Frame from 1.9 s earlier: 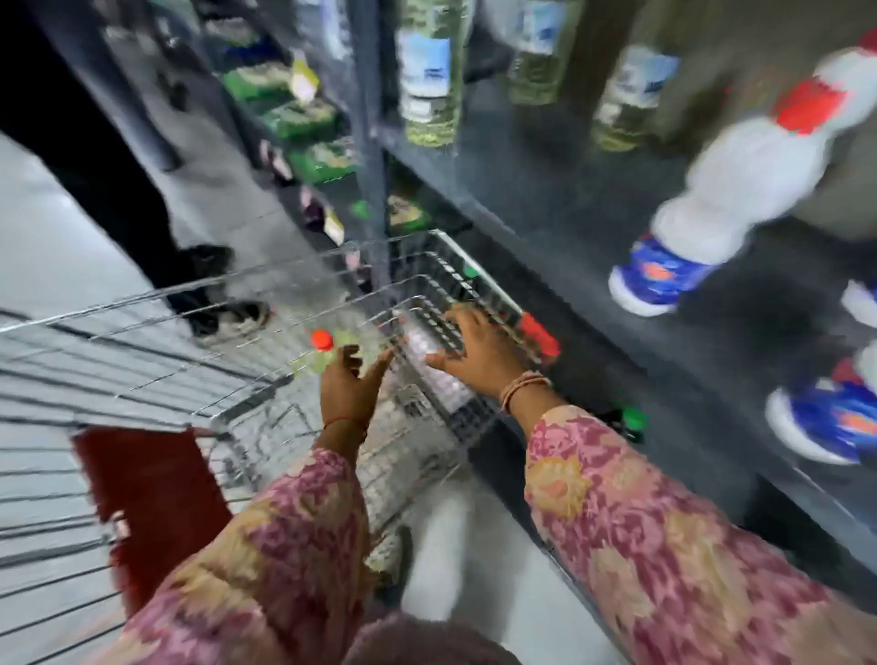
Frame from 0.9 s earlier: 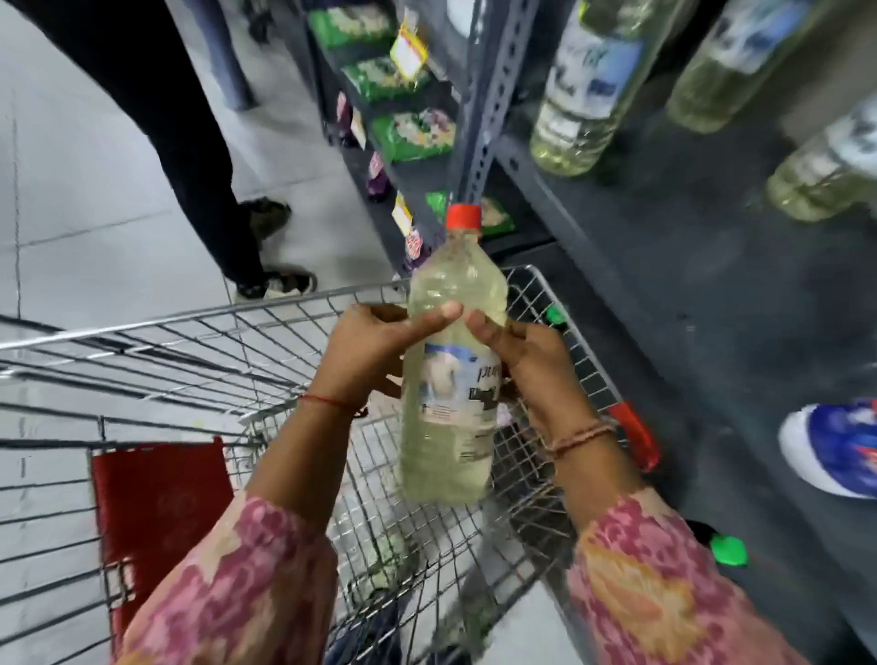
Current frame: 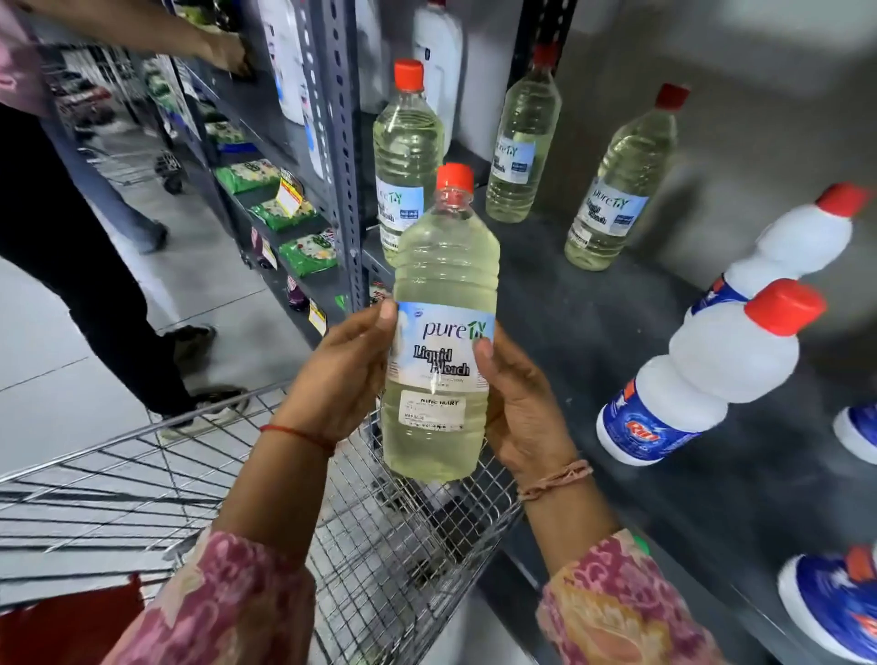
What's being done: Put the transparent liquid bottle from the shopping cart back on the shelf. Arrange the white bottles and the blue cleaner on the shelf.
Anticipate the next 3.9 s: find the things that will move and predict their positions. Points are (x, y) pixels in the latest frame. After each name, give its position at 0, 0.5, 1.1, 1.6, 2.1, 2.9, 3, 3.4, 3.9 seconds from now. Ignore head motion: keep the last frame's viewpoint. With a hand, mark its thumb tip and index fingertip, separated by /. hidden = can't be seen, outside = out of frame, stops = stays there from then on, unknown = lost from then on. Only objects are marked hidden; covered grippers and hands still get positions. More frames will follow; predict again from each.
clear liquid bleach bottle: (441, 336) (504, 219) (495, 219) (492, 219) (485, 218) (510, 242) (510, 242) (510, 242) hidden
clear liquid bleach bottle: (407, 165) (407, 165) (407, 165) (407, 166) (405, 168) (456, 222) (456, 222) (456, 222) hidden
white bottle with red cap: (706, 377) (706, 377) (706, 377) (706, 377) (706, 377) (706, 377) (692, 372) (686, 371) (807, 458)
white bottle with red cap: (833, 603) (833, 603) (833, 603) (833, 603) (833, 603) (833, 603) (833, 603) outside outside
left hand: (395, 306)/(427, 316) (474, 285)/(490, 250) (413, 269)/(368, 241) (428, 260)/(394, 229) (422, 263)/(394, 231) (658, 500)/(627, 395) (656, 492)/(633, 402) (626, 464)/(636, 407) outside
right hand: (467, 353)/(446, 320) (502, 253)/(516, 231) (433, 309)/(512, 266) (445, 311)/(502, 290) (441, 311)/(497, 294) (799, 654)/outside (807, 629)/outside (802, 619)/(872, 593) unknown

